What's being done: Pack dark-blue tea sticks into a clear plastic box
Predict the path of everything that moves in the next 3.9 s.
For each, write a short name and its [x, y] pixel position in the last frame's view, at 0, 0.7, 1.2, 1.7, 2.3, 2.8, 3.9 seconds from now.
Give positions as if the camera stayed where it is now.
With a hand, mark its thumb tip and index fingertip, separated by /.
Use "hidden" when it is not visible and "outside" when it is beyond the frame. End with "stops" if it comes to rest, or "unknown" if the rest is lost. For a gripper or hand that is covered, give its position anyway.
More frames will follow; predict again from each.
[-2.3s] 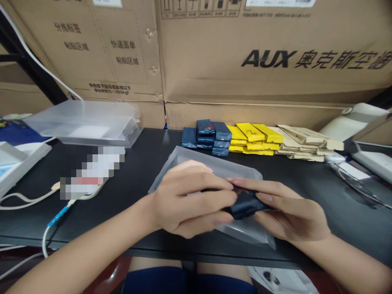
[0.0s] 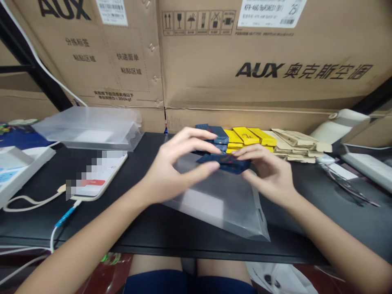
clear plastic box: [211, 194] [201, 188] [202, 183] [200, 182] [200, 181] stops
dark-blue tea stick: [225, 163] [277, 179] [265, 173] [250, 180] [245, 173] [243, 174] [232, 172]
left hand: [213, 165]/[217, 156] [183, 163]/[182, 154] [181, 161]/[178, 152] stops
right hand: [240, 168]/[240, 161] [274, 164]/[269, 157] [261, 162]/[257, 159] [251, 169]/[256, 167] [253, 171]/[244, 162] [255, 185]/[245, 171] [242, 176]/[240, 175]

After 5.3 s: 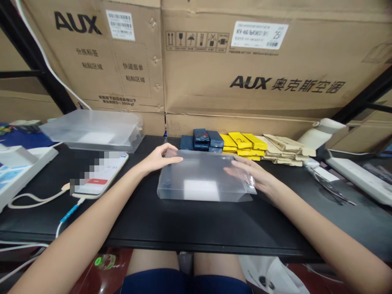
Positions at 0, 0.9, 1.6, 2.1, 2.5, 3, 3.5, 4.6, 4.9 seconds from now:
clear plastic box: [204, 176] [214, 187] [215, 195] [205, 183] [201, 181] [203, 181] [206, 179] [207, 182] [206, 183]
dark-blue tea stick: [216, 167] [198, 182] [172, 180] [167, 176] stops
left hand: [182, 160]/[178, 153] [190, 165]/[186, 157] [189, 165]/[188, 157] [183, 160]/[180, 152] [183, 159]/[179, 152] [185, 160]/[180, 153] [185, 163]/[184, 155] [184, 160]/[183, 152] [183, 159]/[182, 151]
right hand: [230, 162]/[230, 159] [206, 187]/[198, 178] [179, 177]/[179, 167] [235, 199]/[231, 198] [245, 217]/[245, 219] [230, 212]/[237, 217] [242, 209]/[248, 207] [262, 204]/[252, 191] [253, 196]/[253, 177]

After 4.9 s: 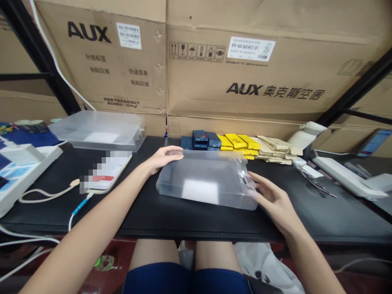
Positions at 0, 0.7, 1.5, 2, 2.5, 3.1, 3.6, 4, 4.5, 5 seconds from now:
clear plastic box: [206, 179] [211, 173] [212, 184] [216, 191] [212, 177] [207, 168] [206, 164] [205, 164] [212, 166] [212, 166]
left hand: [185, 157]/[184, 150] [185, 157]/[185, 151] [186, 160]/[187, 154] [185, 161]/[187, 155] [183, 157]/[183, 150] [181, 153]/[179, 147] [182, 147]/[180, 148] [184, 151]/[181, 149] [183, 146]/[184, 148] [172, 139]/[173, 141]
right hand: [248, 189]/[249, 172] [243, 173]/[244, 167] [238, 174]/[238, 161] unknown

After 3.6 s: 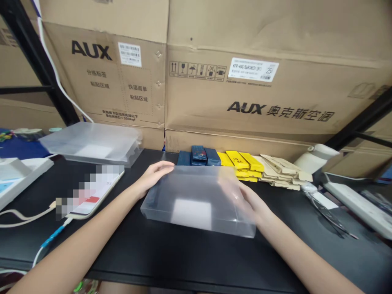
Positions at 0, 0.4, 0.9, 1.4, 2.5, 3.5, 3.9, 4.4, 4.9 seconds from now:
dark-blue tea stick: [184, 157] [184, 157] [184, 157] [184, 157] [183, 157] [212, 195] [214, 189] [211, 188] [220, 181]
left hand: [176, 168]/[175, 167] [177, 172]/[176, 169] [177, 166]/[179, 167] [167, 157]/[168, 158] [176, 161]/[176, 155] [197, 191]/[197, 188] [197, 187]/[191, 184] [195, 180]/[184, 177] [195, 185]/[191, 176]

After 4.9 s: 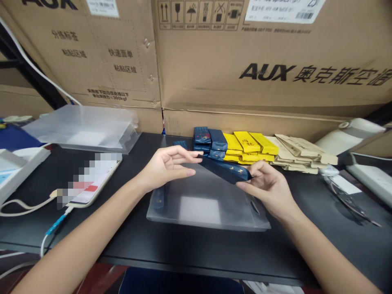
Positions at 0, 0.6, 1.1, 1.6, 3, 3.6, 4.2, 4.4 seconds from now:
clear plastic box: [206, 196] [205, 196] [204, 197] [205, 194] [208, 193] [208, 195] [209, 204] [209, 204]
dark-blue tea stick: [225, 170] [273, 166] [269, 174] [265, 181] [230, 179] [204, 189] [187, 203] [185, 204]
right hand: [238, 183]/[250, 174] [284, 153]/[289, 160] unknown

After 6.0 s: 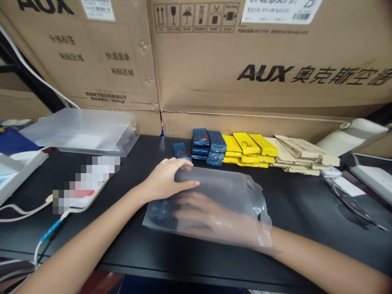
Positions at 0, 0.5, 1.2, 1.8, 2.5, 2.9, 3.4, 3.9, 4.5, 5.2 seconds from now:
right hand: [188, 234]/[174, 216] [187, 235]/[171, 216] [185, 231]/[170, 202] [186, 224]/[171, 199] [186, 232]/[172, 200] [185, 232]/[171, 200] [185, 232]/[172, 201] [184, 231]/[173, 210] [185, 231]/[171, 200] [195, 208]/[186, 204]

